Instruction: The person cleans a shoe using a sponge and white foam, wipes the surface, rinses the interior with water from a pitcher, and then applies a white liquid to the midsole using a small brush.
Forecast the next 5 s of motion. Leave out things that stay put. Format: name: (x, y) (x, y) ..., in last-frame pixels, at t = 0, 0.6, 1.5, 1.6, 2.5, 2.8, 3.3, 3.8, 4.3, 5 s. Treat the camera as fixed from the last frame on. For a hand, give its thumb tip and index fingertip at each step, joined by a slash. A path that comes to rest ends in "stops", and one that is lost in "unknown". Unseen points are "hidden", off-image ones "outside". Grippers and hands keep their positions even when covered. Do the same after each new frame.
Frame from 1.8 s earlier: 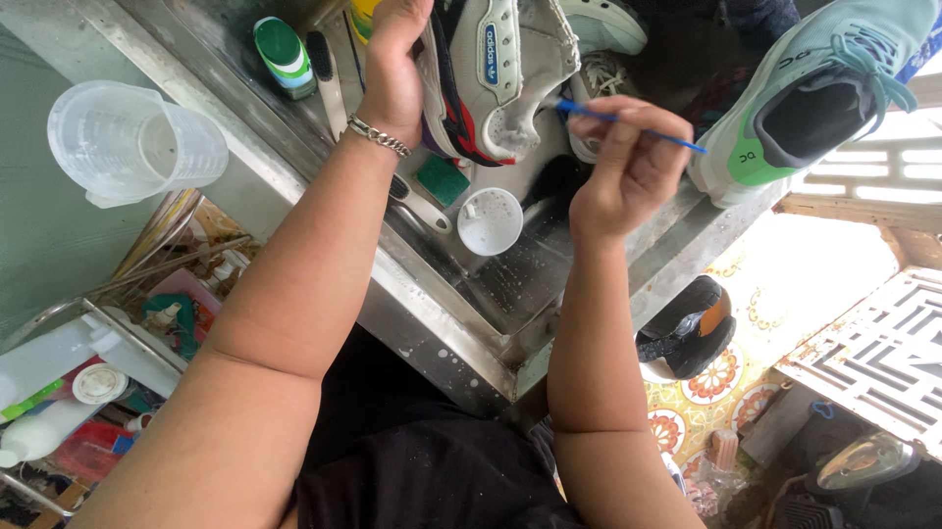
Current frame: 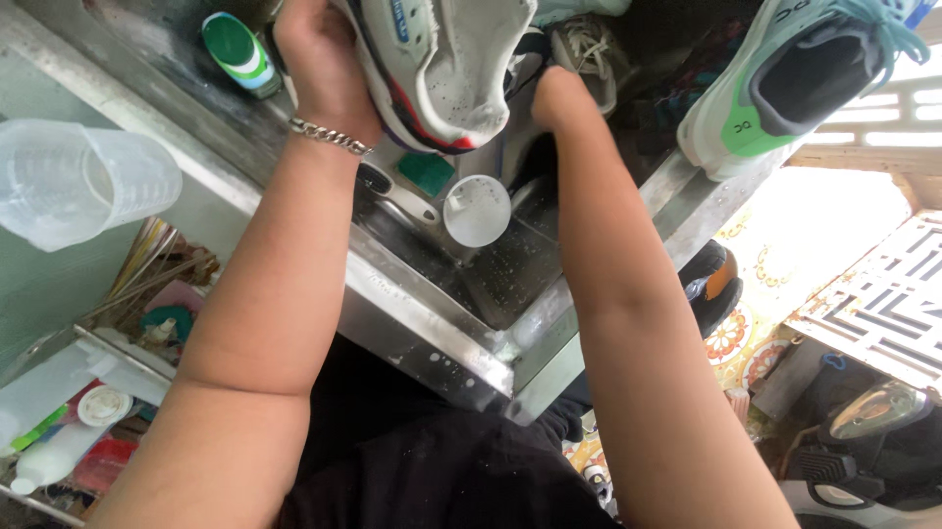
white, navy and red Adidas sneaker: hidden outside (449, 28) (459, 29) (477, 30) (463, 24) (470, 35) (440, 30) (483, 34) (489, 40)
long dark blue paintbrush: hidden hidden (743, 112) (731, 123) (701, 136) (688, 110) (682, 149) (645, 111) (686, 123) (665, 123)
right hand: (546, 117)/(550, 101) (528, 106)/(533, 95) (739, 109)/(734, 86) (694, 113)/(712, 92) (608, 115)/(628, 111) (636, 92)/(649, 88) (581, 117)/(604, 113) (624, 103)/(633, 98) (584, 123)/(601, 116) (652, 106)/(664, 101)

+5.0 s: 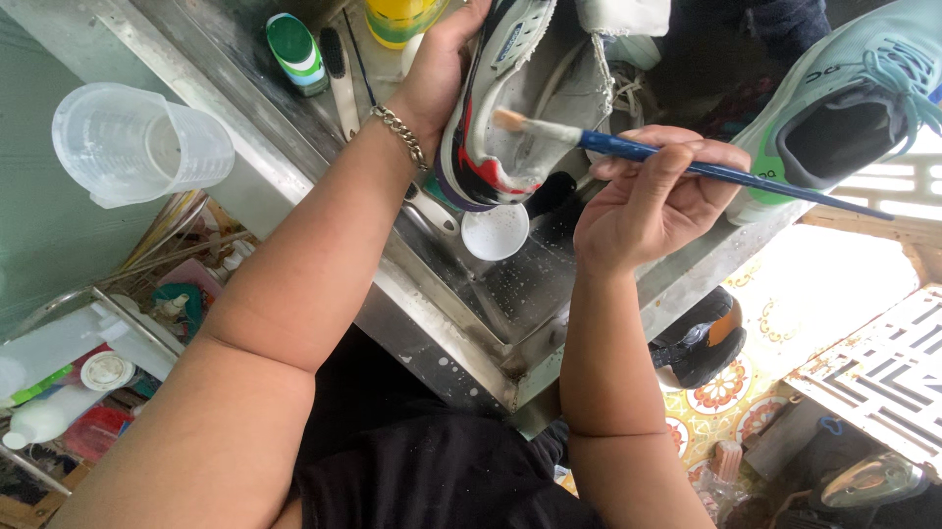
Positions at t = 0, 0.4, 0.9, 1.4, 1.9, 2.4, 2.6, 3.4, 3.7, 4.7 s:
white, navy and red Adidas sneaker: (537, 73) (541, 72) (535, 59) (547, 61) (566, 40) (593, 57) (589, 57) (590, 60) (580, 48) (562, 24)
long dark blue paintbrush: (692, 166) (720, 194) (710, 175) (725, 184) (755, 194) (905, 24) outside outside outside (746, 64)
left hand: outside/(540, 27) outside/(538, 10) outside outside outside outside/(583, 9) outside/(587, 26) outside/(590, 26) outside outside
right hand: (682, 150)/(693, 147) (688, 168)/(701, 163) (705, 160)/(708, 154) (698, 155)/(714, 160) (688, 166)/(715, 168) outside outside outside outside (614, 130)/(610, 85)

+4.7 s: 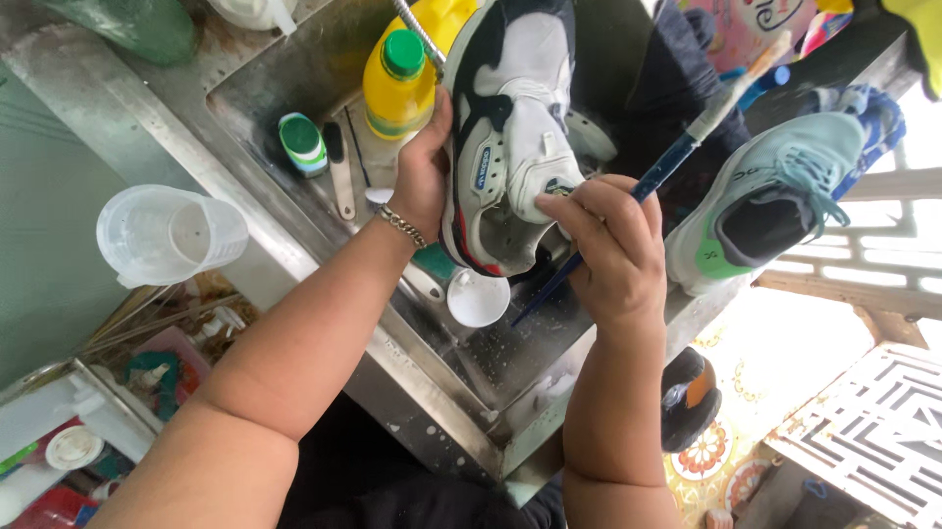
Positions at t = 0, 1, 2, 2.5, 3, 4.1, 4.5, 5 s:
white, navy and red Adidas sneaker: (512, 135) (506, 139) (513, 154) (514, 148) (536, 172) (539, 181) (510, 159) (495, 161)
long dark blue paintbrush: (651, 179) (613, 223) (668, 343) (695, 299) (705, 265) (714, 245) (661, 104) outside
left hand: (437, 94)/(487, 86) (428, 95)/(476, 87) (434, 94)/(472, 69) (443, 98)/(484, 82) (468, 108)/(522, 123) (477, 128)/(532, 148) (457, 110)/(503, 132) (456, 119)/(486, 134)
right hand: (558, 224)/(549, 194) (547, 256)/(538, 230) (589, 293)/(630, 302) (671, 271)/(689, 278) (710, 242)/(715, 252) (694, 205)/(712, 226) (705, 107)/(686, 113) outside

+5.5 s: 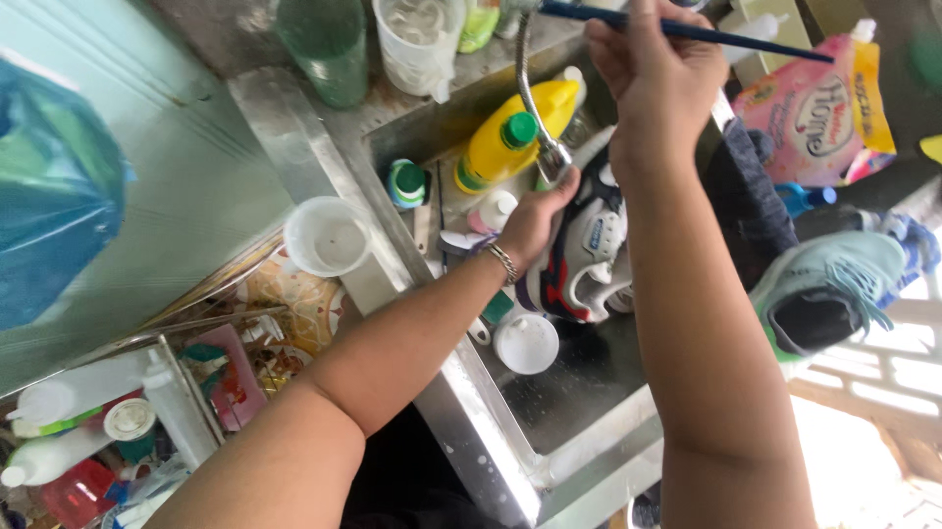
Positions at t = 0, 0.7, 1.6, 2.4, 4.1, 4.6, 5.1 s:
white, navy and red Adidas sneaker: (596, 228) (613, 240) (614, 241) (607, 235) hidden hidden (525, 189)
white, navy and red Adidas sneaker: hidden hidden hidden hidden (554, 226) (535, 292) (556, 275)
long dark blue paintbrush: (677, 29) (758, 265) (776, 271) (811, 269) hidden hidden hidden
left hand: (572, 171)/(592, 193) (586, 186)/(615, 218) (588, 188)/(613, 224) (575, 181)/(610, 203) unknown
right hand: outside/(645, 13) (775, 259)/(788, 263) (773, 256)/(802, 266) (798, 251)/(833, 269) (513, 255)/(514, 231) (542, 254)/(547, 252) (487, 217)/(488, 205)

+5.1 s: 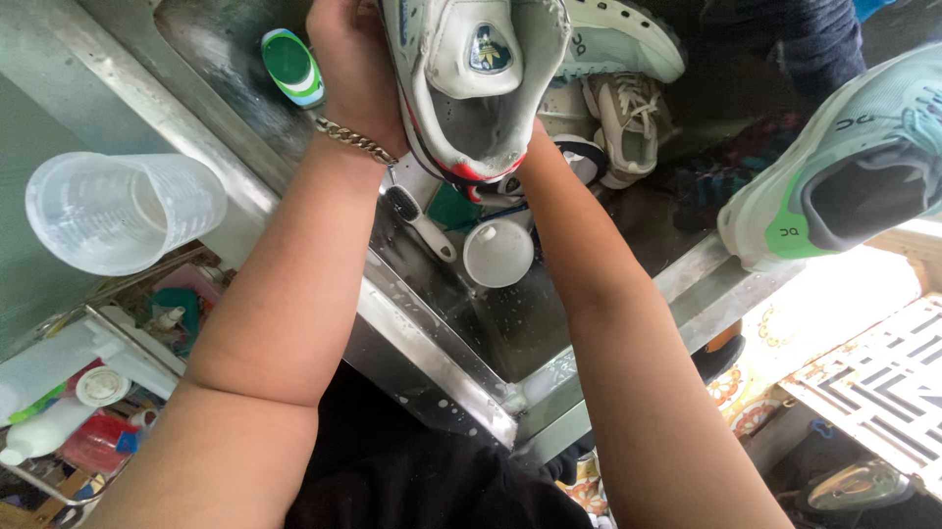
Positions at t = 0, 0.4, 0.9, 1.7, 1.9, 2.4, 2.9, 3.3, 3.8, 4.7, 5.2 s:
white, navy and red Adidas sneaker: (474, 62) (473, 57) (529, 54) (529, 76) (531, 60) (558, 65) (557, 79) (558, 84) (550, 79) (465, 103) (531, 111)
white, navy and red Adidas sneaker: (552, 162) (510, 173) hidden hidden hidden hidden hidden hidden hidden hidden hidden
small bright blue paintbrush: hidden hidden outside outside outside outside outside outside (876, 4) hidden hidden
left hand: outside outside (429, 0)/outside outside outside outside (472, 18)/(521, 7) (470, 19)/(528, 20) (462, 18)/(520, 6) (366, 63)/(449, 40) (435, 50)/(515, 46)
right hand: (451, 99)/(450, 78) (486, 104)/(480, 84) outside outside outside outside outside outside outside (540, 154)/(516, 128) (574, 239)/(564, 124)

